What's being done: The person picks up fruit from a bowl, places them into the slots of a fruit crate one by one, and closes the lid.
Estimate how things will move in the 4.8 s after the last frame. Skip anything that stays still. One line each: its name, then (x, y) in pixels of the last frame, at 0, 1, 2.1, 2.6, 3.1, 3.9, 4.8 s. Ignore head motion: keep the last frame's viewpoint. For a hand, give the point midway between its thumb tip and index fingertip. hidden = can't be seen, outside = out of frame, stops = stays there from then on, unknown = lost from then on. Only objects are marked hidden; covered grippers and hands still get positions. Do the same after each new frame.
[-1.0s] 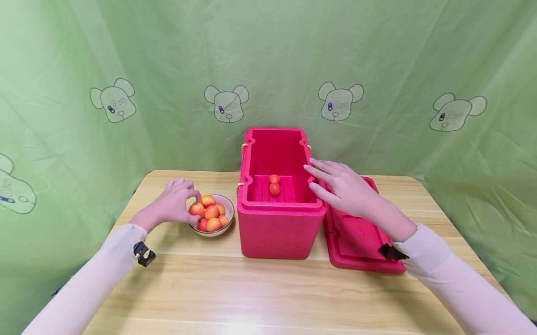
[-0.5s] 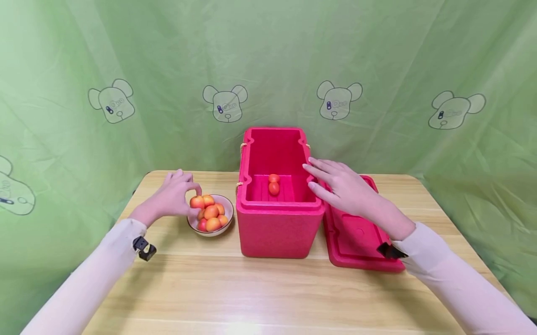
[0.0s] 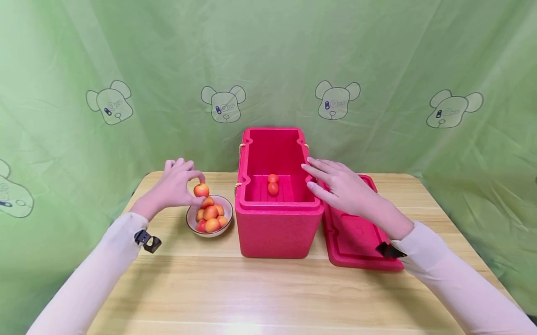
small orange-red fruit: (201, 191) (229, 153) (266, 160) (267, 162) (269, 166) (256, 188) (256, 188)
left hand: (217, 192) (245, 155) (280, 160) (281, 162) (283, 164) (283, 164) (262, 162)

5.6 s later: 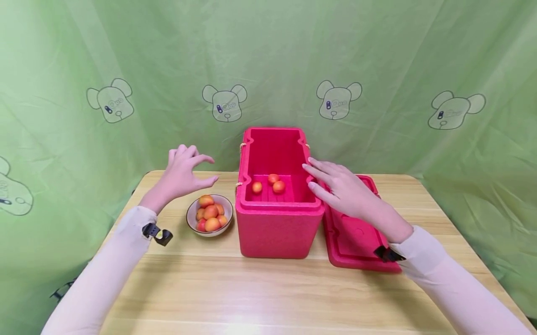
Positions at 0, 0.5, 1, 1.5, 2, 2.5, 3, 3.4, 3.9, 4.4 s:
oval yellow-red fruit: (206, 201) (206, 201) (206, 201) (206, 201) (206, 201) (205, 201) (204, 201) (203, 199) (201, 195) (201, 181)
left hand: (230, 173) (219, 186) (219, 195) (220, 199) (221, 202) (221, 202) (220, 203) (218, 201) (218, 197) (215, 183)

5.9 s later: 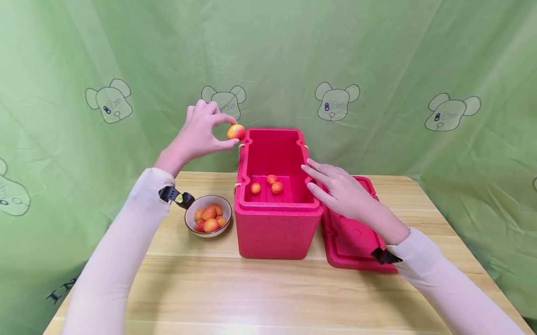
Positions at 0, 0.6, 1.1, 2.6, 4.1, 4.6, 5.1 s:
oval yellow-red fruit: (237, 132) (259, 143) (264, 155) (266, 165) hidden hidden hidden
left hand: (251, 135) (272, 145) (278, 156) (279, 162) (260, 153) (237, 160) (227, 179)

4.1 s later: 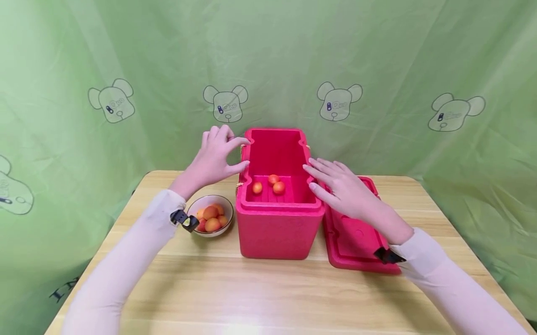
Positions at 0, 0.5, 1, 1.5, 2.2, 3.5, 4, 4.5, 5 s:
left hand: (262, 153) (239, 160) (229, 179) (225, 194) (223, 207) (225, 214) (225, 214) (226, 212) (222, 208)

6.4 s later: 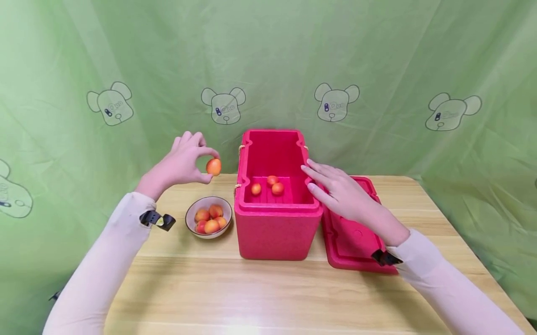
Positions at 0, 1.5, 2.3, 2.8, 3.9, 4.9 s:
small orange fruit: (214, 167) (263, 149) (270, 160) (268, 165) (282, 199) (282, 199)
left hand: (228, 169) (276, 150) (283, 160) (282, 164) (284, 169) (277, 168)

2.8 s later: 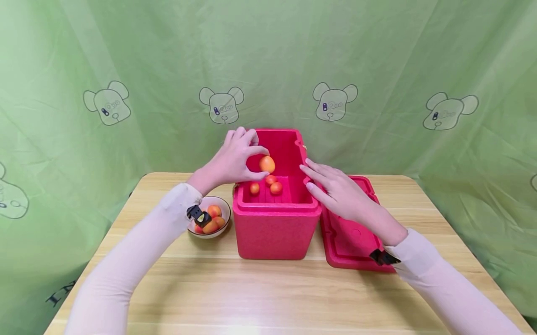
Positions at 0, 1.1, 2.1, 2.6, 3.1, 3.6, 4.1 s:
small orange fruit: (267, 165) (281, 199) stops
left hand: (280, 164) (283, 168) (275, 168) (252, 166) (235, 187) (227, 211) (227, 221)

